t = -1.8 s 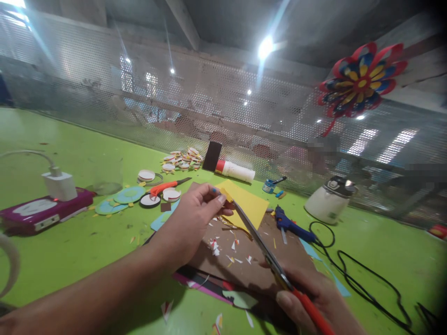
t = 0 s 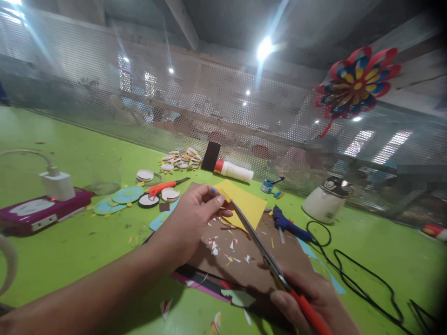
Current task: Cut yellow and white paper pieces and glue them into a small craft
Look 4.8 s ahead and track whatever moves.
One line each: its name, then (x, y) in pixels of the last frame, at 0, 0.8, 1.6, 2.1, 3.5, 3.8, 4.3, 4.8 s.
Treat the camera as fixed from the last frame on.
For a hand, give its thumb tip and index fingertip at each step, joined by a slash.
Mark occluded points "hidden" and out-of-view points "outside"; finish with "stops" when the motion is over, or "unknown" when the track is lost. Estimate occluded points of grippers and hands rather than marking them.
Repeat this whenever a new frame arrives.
large scissors with red and yellow handles: (277, 274) (278, 273) (281, 276) (282, 276) (300, 245) (303, 243) (269, 224) (277, 219)
small yellow paper piece: (226, 196) (226, 197) (225, 197) (225, 198) (243, 226) (251, 246) (250, 249) (252, 239)
left hand: (230, 196)/(228, 199) (228, 197)/(226, 199) (228, 199)/(227, 201) (230, 200)/(226, 203) (250, 228)/(243, 235) (258, 248)/(252, 257) (257, 253)/(249, 260) (256, 240)/(253, 246)
right hand: (268, 291)/(256, 277) (274, 296)/(256, 277) (274, 297)/(257, 279) (272, 295)/(262, 284) (284, 259)/(277, 248) (282, 254)/(274, 232) (247, 242)/(247, 216) (255, 232)/(256, 210)

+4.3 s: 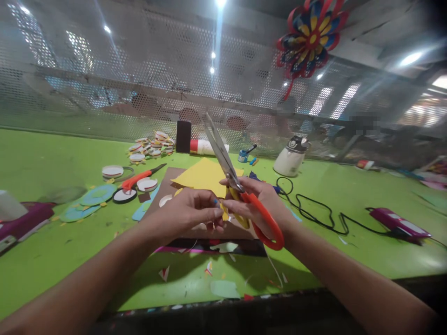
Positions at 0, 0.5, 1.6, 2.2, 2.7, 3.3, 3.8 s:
large scissors with red and yellow handles: (237, 188) (244, 182) (229, 200) (225, 208) stops
small yellow paper piece: (224, 211) (226, 204) (196, 172) (192, 167) stops
left hand: (229, 212)/(225, 220) (229, 203)/(228, 209) (200, 171)/(198, 177) (193, 165)/(192, 171) stops
right hand: (221, 207)/(219, 186) (227, 197)/(226, 179) (221, 207)/(215, 206) (221, 218)/(209, 213) (218, 222)/(212, 220) (218, 220)/(209, 220) (219, 219)/(208, 217)

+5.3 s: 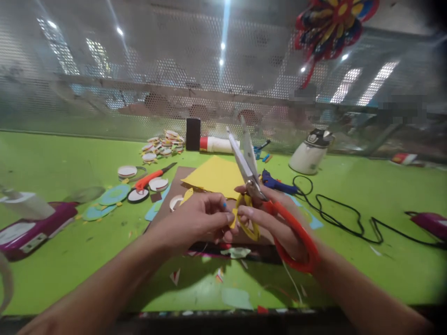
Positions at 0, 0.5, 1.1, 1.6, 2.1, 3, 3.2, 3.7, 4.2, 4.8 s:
large scissors with red and yellow handles: (256, 193) (253, 196) (261, 203) (263, 203) (259, 198) (234, 213) (233, 214) (236, 213) (237, 210) (282, 224)
small yellow paper piece: (234, 218) (236, 221) (235, 208) (235, 208) (223, 185) (207, 172) (206, 173) (209, 174) (206, 173) (209, 183)
left hand: (241, 218)/(233, 222) (238, 225)/(235, 225) (238, 210)/(233, 214) (239, 209)/(233, 215) (224, 189)/(221, 192) (207, 174)/(208, 174) (207, 175)/(208, 174) (208, 175)/(208, 175) (206, 173)/(207, 173) (209, 180)/(207, 182)
right hand: (245, 211)/(237, 194) (244, 218)/(234, 199) (248, 218)/(241, 196) (249, 217)/(243, 194) (245, 211)/(240, 196) (228, 235)/(221, 213) (231, 233)/(222, 214) (231, 233)/(224, 218) (232, 223)/(225, 213) (284, 236)/(276, 216)

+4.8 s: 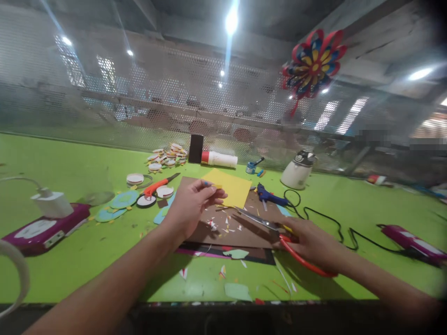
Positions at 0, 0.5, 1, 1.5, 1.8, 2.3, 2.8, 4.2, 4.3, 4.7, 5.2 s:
large scissors with red and yellow handles: (275, 228) (303, 233) (301, 231) stops
small yellow paper piece: (218, 189) (224, 199) (230, 209) (232, 216) (233, 218) (237, 206) (232, 206) hidden hidden hidden hidden
pointed yellow cutout on a white paper disc: (192, 204) (192, 204) (192, 204) (192, 204) (192, 204) (192, 204) (192, 204) (188, 210) (187, 212) (193, 208) (219, 216)
left hand: (218, 186)/(216, 188) (227, 202)/(223, 203) (235, 215)/(229, 216) (239, 220)/(234, 224) (239, 218)/(235, 225) (240, 213)/(241, 212) (233, 201)/(230, 203) (185, 208)/(182, 215) (182, 207)/(180, 215) (185, 197)/(182, 201) (230, 221)/(230, 211)
right hand: (277, 238)/(270, 222) (308, 234)/(300, 225) (238, 209)/(236, 210) (235, 219)/(230, 222) (235, 220)/(233, 229) (238, 210)/(239, 218) (236, 211)/(233, 213) (193, 211)/(196, 207) (193, 210)/(196, 207) (199, 206)/(203, 209) (229, 209)/(230, 218)

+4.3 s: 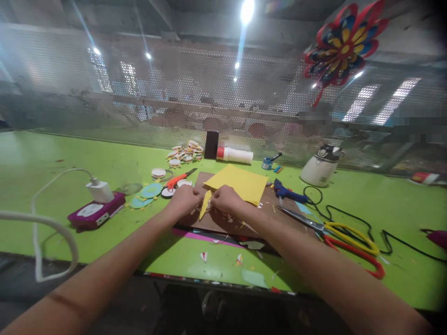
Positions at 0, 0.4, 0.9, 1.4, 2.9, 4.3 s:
pointed yellow cutout on a white paper disc: (205, 204) (211, 201) (238, 208) (243, 203) (239, 204) (232, 201)
left hand: (201, 199)/(199, 206) (204, 189)/(201, 193) (247, 213)/(247, 204) (253, 209)/(253, 199) (241, 205)/(243, 201) (236, 202)/(235, 196)
right hand: (211, 203)/(213, 200) (217, 200)/(220, 202) (246, 202)/(246, 211) (248, 196)/(250, 205) (268, 183)/(268, 192) (286, 189)/(287, 183)

